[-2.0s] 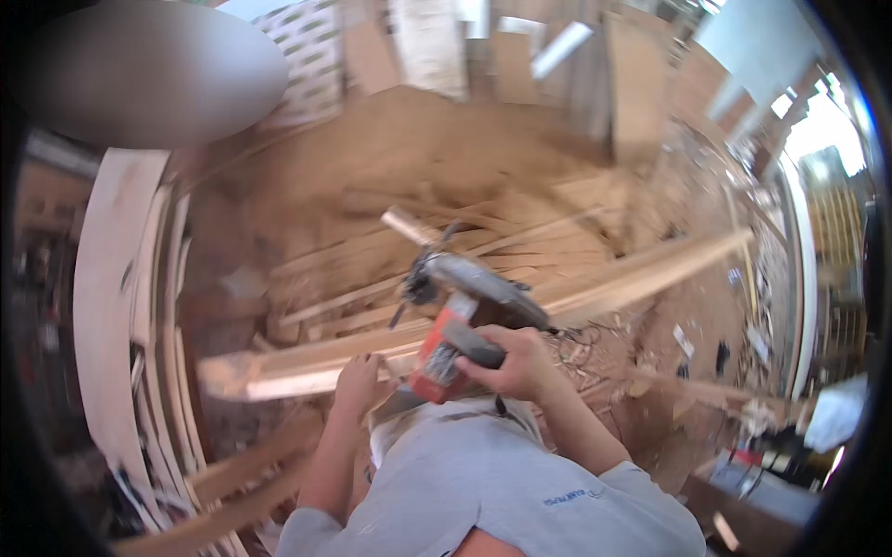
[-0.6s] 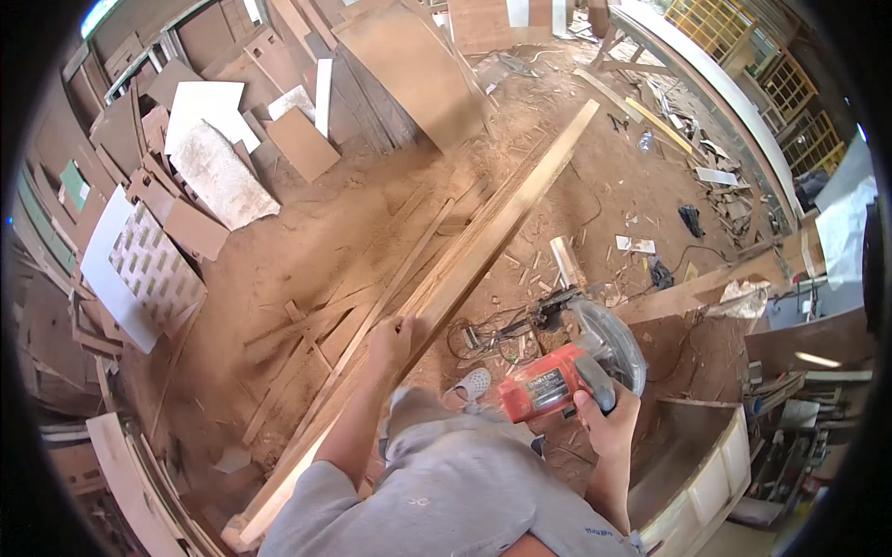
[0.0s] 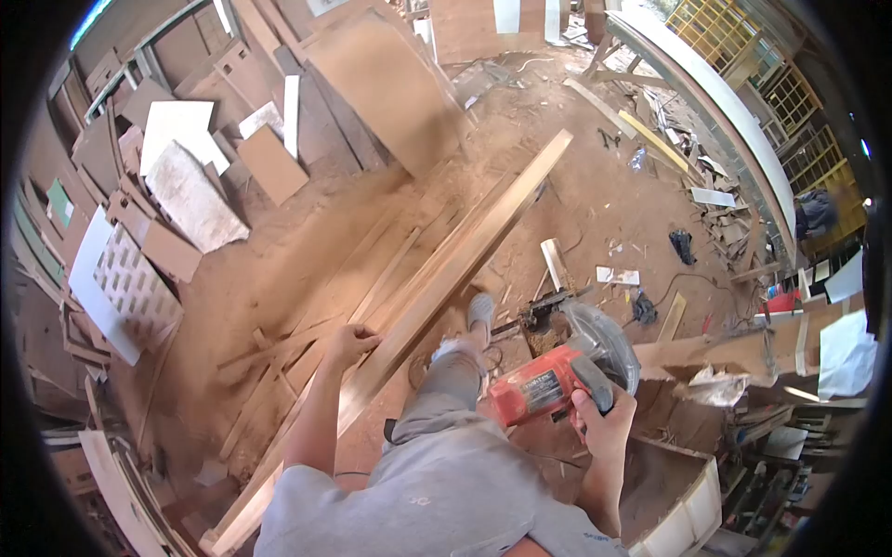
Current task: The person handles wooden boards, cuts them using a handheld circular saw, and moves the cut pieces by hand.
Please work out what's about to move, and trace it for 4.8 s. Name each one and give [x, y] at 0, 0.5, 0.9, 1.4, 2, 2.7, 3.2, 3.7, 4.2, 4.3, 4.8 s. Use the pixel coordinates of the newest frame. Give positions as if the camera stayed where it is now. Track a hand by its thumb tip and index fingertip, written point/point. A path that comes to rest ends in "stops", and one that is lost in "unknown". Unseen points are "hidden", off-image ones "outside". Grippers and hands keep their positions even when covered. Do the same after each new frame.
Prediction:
red handheld circular saw: [564, 369] [627, 189] [627, 129] [601, 81] [594, 59] [587, 52] [586, 58] [589, 50] [590, 48] stops
long notched wooden beam: [411, 323] [467, 241] [471, 217] [503, 158] [524, 106] [490, 130] [496, 157] [525, 180] [541, 165] [560, 145] [654, 28]
left hand: [380, 340]/[375, 341] [478, 228]/[469, 233] [517, 175]/[509, 180] [542, 139]/[536, 143] [540, 97]/[536, 105] [559, 122]/[554, 143] [538, 117]/[534, 129] [549, 130]/[575, 169] [563, 117]/[556, 129] [572, 112]/[567, 117] [700, 22]/outside
right hand: [575, 394]/[578, 390] [638, 199]/[639, 202] [644, 130]/[644, 140] [610, 81]/[611, 88] [600, 57]/[603, 63] [593, 49]/[599, 55] [589, 50]/[597, 58] [591, 45]/[597, 49] [590, 42]/[596, 46] [590, 39]/[598, 45] [589, 35]/[596, 41]

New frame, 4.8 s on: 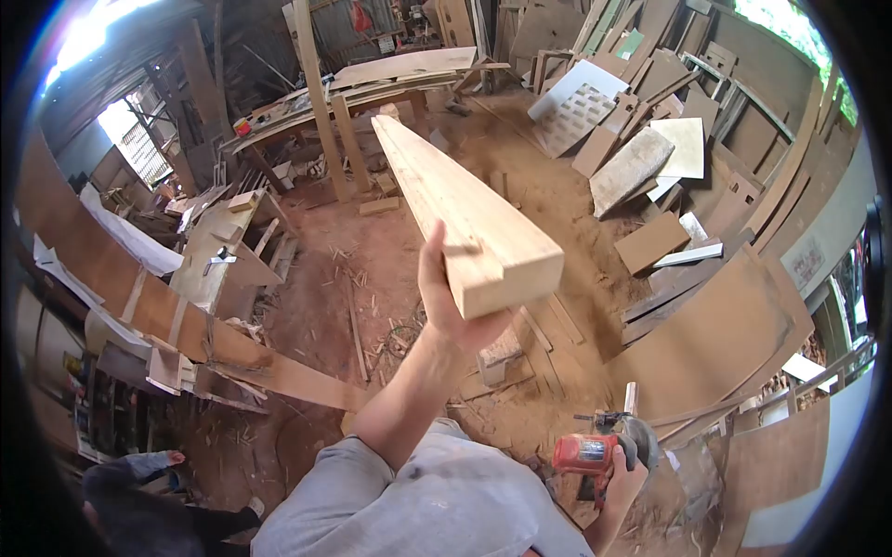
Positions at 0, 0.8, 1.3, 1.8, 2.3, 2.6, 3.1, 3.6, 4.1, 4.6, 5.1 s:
red handheld circular saw: [609, 447] [608, 440] [606, 441] [608, 441] [608, 453] [605, 456] [597, 438] [587, 461] [549, 486] [563, 442] [556, 430]
long notched wooden beam: [446, 195] [427, 172] [438, 178] [434, 197] [451, 244] [455, 250] [452, 256] [482, 245] [540, 286] [553, 308] [534, 312]
left hand: [426, 229]/[495, 211] [377, 197]/[466, 166] [388, 194]/[473, 171] [405, 216]/[479, 203] [536, 368]/[538, 374] [535, 376]/[533, 382] [532, 371]/[513, 373] [546, 377]/[549, 345] [570, 388]/[562, 385] [567, 389]/[561, 386] [563, 386]/[553, 384]
right hand: [622, 446]/[611, 460] [623, 442]/[613, 460] [618, 443]/[610, 458] [618, 441]/[612, 459] [616, 449]/[610, 462] [616, 448]/[611, 466] [602, 430]/[601, 446] [596, 449]/[592, 456] [566, 468]/[566, 474] [564, 427]/[568, 430] [550, 423]/[558, 426]

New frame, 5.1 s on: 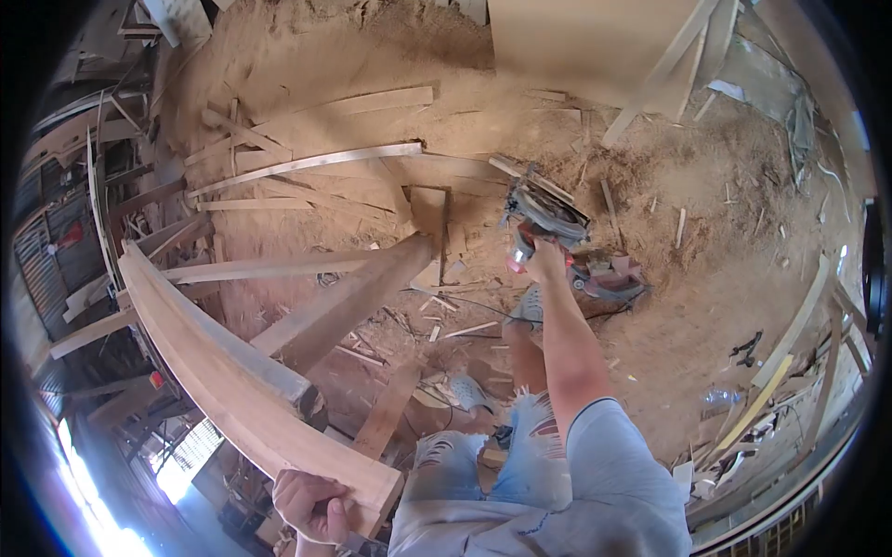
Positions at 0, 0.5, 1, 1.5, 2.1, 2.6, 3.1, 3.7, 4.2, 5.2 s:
long notched wooden beam: [223, 390] [196, 405] [140, 420] [136, 374] [136, 332] [140, 309] [139, 293] [144, 296] [134, 313] [94, 339]
left hand: [343, 496]/[337, 493] [334, 503]/[331, 500] [291, 550]/[286, 540] [160, 446]/[161, 440] [161, 415]/[164, 411] [126, 301]/[144, 300] [126, 279]/[137, 283] [131, 295]/[137, 291] [134, 321]/[135, 314] [145, 354]/[149, 346]
right hand: [516, 254]/[531, 237] [529, 273]/[531, 260] [334, 503]/[340, 472] [168, 422]/[161, 406] [169, 392]/[167, 377] [176, 368]/[171, 359] [161, 347]/[191, 349] [162, 364]/[179, 356] [90, 336]/[92, 321] [93, 356]/[86, 351]

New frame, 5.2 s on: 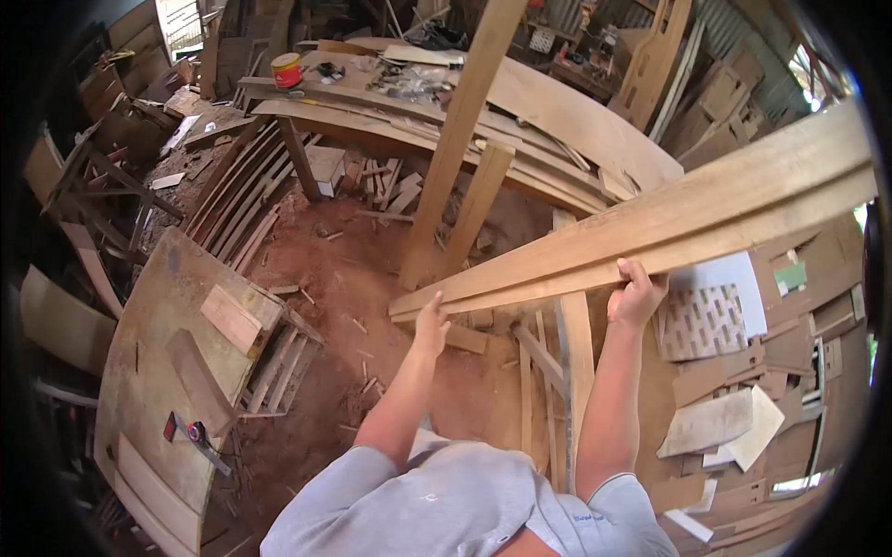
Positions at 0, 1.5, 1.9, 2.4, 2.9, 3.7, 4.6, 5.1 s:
long notched wooden beam: [613, 248] [447, 25] [414, 23] [441, 27] [445, 23] outside stops
long wooden beam with marked line: [460, 118] [460, 118] [460, 118] [460, 118] [460, 118] [512, 30] [507, 30] [561, 61]
left hand: [436, 293]/[441, 295] [440, 66]/[432, 66] [409, 44]/[409, 49] [434, 40]/[438, 48] [441, 43]/[442, 48] [452, 55]/[442, 35] [470, 59]/[468, 57] [462, 74]/[473, 66]
right hand: [623, 262]/[649, 242] [458, 43]/[460, 27] [423, 25]/[435, 15] [434, 50]/[462, 43] [430, 51]/[462, 46] [491, 41]/[515, 47] [479, 42]/[492, 54] [490, 62]/[500, 69]

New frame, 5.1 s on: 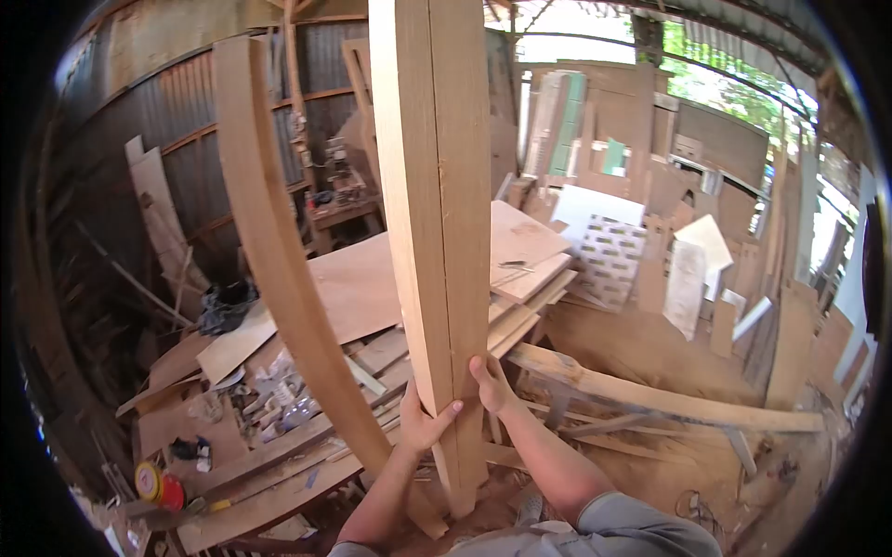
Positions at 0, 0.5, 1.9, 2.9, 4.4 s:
long wooden beam with marked line: [443, 251] [614, 259] [759, 367] [769, 397] [793, 409]
left hand: [460, 403]/[435, 373] [568, 401]/[583, 406] [787, 312]/[793, 316] [766, 390]/[758, 384] [793, 397]/[787, 397]
right hand: [474, 359]/[456, 343] [615, 387]/[588, 368] [777, 423]/[779, 411] [814, 396]/[811, 390] [799, 415]/[803, 398]

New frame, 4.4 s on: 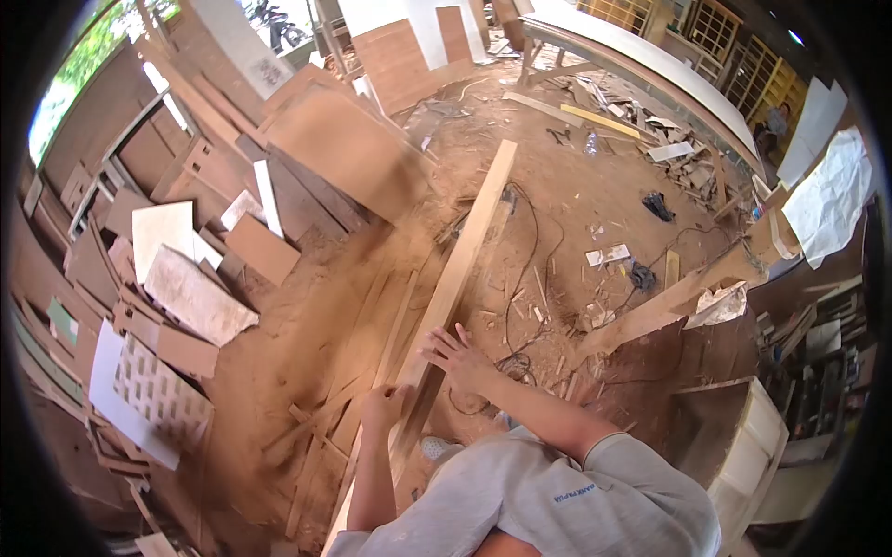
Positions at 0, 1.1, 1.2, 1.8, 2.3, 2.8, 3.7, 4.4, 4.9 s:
red handheld circular saw: [477, 217] [477, 217] [477, 217] [477, 217] [474, 216] [479, 198] [518, 109] [532, 120] [528, 124]
long wooden beam with marked line: [425, 348] [487, 207] [487, 196] [470, 201] [480, 218] [484, 217] [476, 204] [484, 216] [484, 216]
left hand: [405, 388]/[396, 393] [517, 150]/[501, 147] [514, 138]/[502, 139] [497, 137]/[496, 141] [490, 136]/[492, 151] [491, 137]/[492, 151] [494, 137]/[494, 145] [516, 149]/[519, 158] [511, 158]/[517, 161]
right hand: [452, 372]/[422, 350] [535, 156]/[525, 147] [530, 142]/[521, 135] [508, 155]/[505, 158] [490, 218]/[482, 217] [483, 199]/[478, 200] [530, 104]/[526, 108] [556, 91]/[543, 97] [556, 92]/[542, 100]

